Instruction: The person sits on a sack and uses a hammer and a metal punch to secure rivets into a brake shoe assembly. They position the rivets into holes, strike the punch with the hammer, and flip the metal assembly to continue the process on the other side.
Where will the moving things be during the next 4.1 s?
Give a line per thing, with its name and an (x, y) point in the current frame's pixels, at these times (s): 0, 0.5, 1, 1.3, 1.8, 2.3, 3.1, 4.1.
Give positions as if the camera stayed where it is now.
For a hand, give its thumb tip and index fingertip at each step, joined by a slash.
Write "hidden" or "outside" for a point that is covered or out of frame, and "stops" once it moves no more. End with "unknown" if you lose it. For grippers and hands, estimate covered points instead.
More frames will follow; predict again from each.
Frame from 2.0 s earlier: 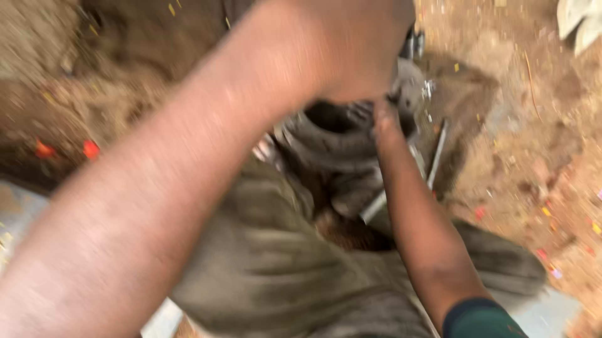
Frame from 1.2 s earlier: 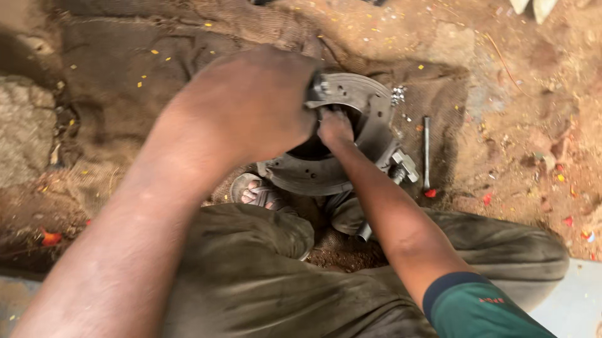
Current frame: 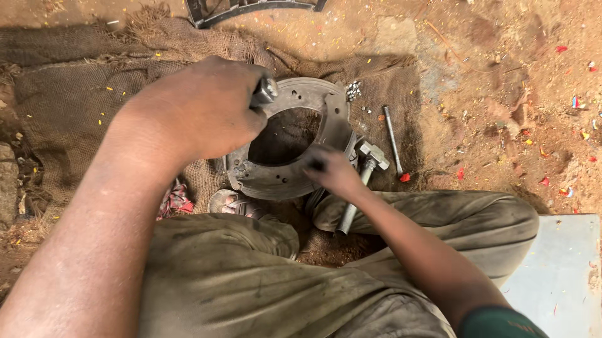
flat steel chisel punch: (265, 92) (267, 102) (206, 102) (216, 77) (199, 128) (217, 128) (217, 121) (177, 208)
left hand: (249, 113)/(253, 92) (257, 119)/(248, 100) (210, 94)/(200, 86) (206, 91)/(201, 79) (212, 131)/(196, 126) (237, 118)/(236, 108) (242, 111)/(229, 103) (238, 185)/(225, 182)
right hand: (308, 172)/(308, 165) (384, 116)/(387, 109) (328, 168)/(333, 147) (305, 196)/(293, 154) (304, 197)/(287, 153) (308, 190)/(275, 173) (302, 193)/(274, 178) (299, 180)/(291, 156)

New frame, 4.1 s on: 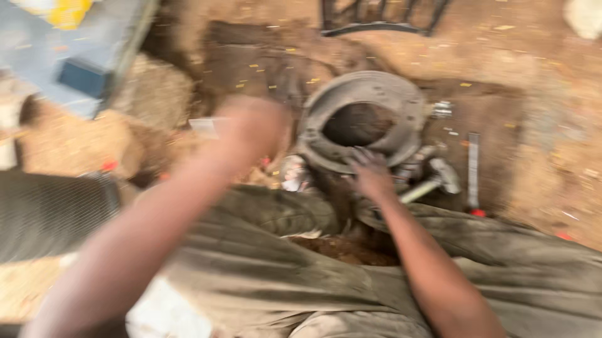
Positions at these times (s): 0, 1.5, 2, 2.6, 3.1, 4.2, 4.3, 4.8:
steel hammer with metal pipe handle: (424, 188) (424, 188) (433, 173) (441, 176) (427, 164) (433, 177) (428, 180) (372, 135)
flat steel chisel punch: (235, 122) (306, 124) (291, 138) (316, 140) (339, 127) (349, 139) (349, 140) (353, 146)
left hand: (278, 126)/(272, 122) (320, 122)/(313, 117) (294, 116)/(296, 114) (318, 111)/(319, 114) (348, 116)/(339, 118) (355, 146)/(350, 143) (355, 145)/(349, 143) (355, 153)/(352, 152)
right hand: (346, 176)/(348, 153) (424, 178)/(435, 186) (424, 168)/(418, 166) (436, 182)/(436, 185) (442, 190)/(441, 193) (448, 202)/(454, 205) (443, 204)/(450, 204) (415, 200)/(428, 185)

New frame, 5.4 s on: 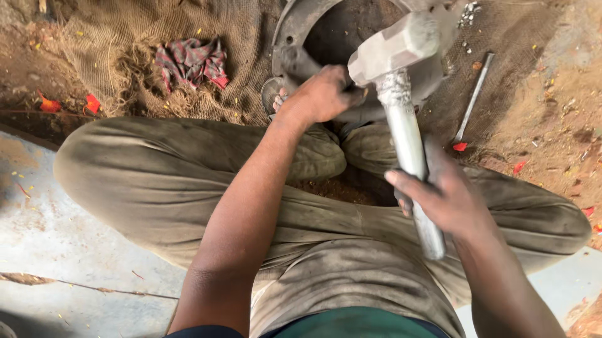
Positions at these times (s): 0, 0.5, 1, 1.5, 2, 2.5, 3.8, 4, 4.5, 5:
steel hammer with metal pipe handle: (403, 122) (559, 178) (396, 143) (564, 198) (397, 143) (546, 290) (403, 141) (423, 154) (523, 201) (492, 149)
flat steel chisel punch: (352, 83) (356, 86) (347, 93) (357, 92) (346, 93) (357, 89) (353, 91) (357, 85) (356, 88) (355, 82)
left hand: (364, 95)/(353, 94) (363, 95)/(360, 93) (362, 105)/(365, 92) (364, 98)/(364, 93) (357, 103)/(363, 88) (361, 99)/(360, 83) (357, 101)/(361, 84) (361, 97)/(358, 75) (362, 104)/(356, 89) (362, 96)/(357, 87)
right hand: (396, 178)/(406, 167) (474, 223)/(480, 199) (393, 190)/(400, 173) (482, 228)/(484, 197) (398, 181)/(397, 172) (568, 293)/(536, 253) (400, 188)/(400, 164) (416, 208)/(415, 184) (428, 213)/(427, 199) (477, 222)/(463, 183)

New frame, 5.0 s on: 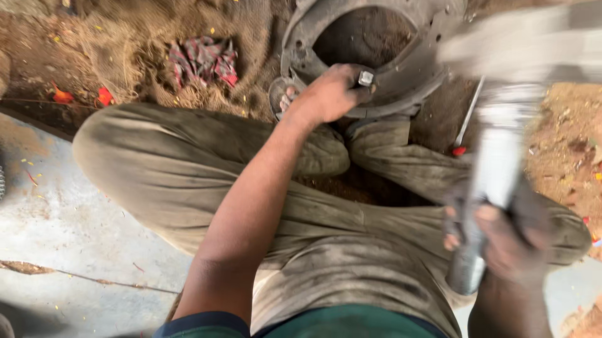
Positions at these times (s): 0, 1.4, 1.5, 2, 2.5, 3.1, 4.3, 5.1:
steel hammer with metal pipe handle: (500, 141) (403, 143) (422, 141) (403, 116) (413, 118) (412, 118) (411, 117) (413, 124)
flat steel chisel punch: (364, 80) (344, 106) (342, 80) (331, 53) (337, 51) (329, 53) (372, 76) (374, 81)
left hand: (371, 93)/(365, 85) (348, 105)/(354, 87) (351, 89)/(353, 77) (338, 69)/(324, 60) (339, 41)/(335, 39) (329, 4)/(338, 33) (378, 90)/(372, 74) (380, 93)/(375, 80)
right hand: (484, 212)/(470, 176) (402, 171)/(398, 163) (416, 172)/(411, 168) (391, 136)/(396, 136) (399, 138)/(400, 137) (399, 133)/(396, 133) (402, 129)/(396, 132) (397, 139)/(400, 135)

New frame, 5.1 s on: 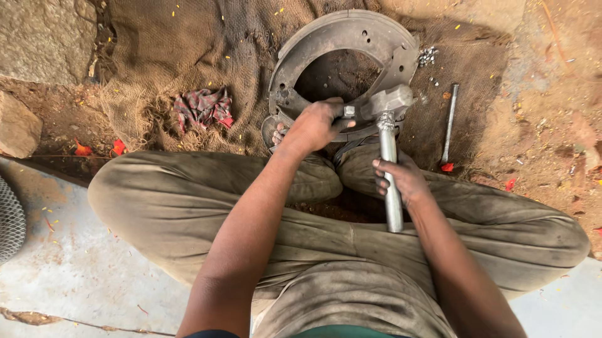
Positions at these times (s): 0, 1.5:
steel hammer with metal pipe handle: (388, 147) (519, 280)
flat steel chisel punch: (347, 113) (367, 117)
left hand: (354, 122)/(348, 112) (362, 129)/(364, 115)
right hand: (375, 162)/(379, 158) (502, 271)/(492, 237)

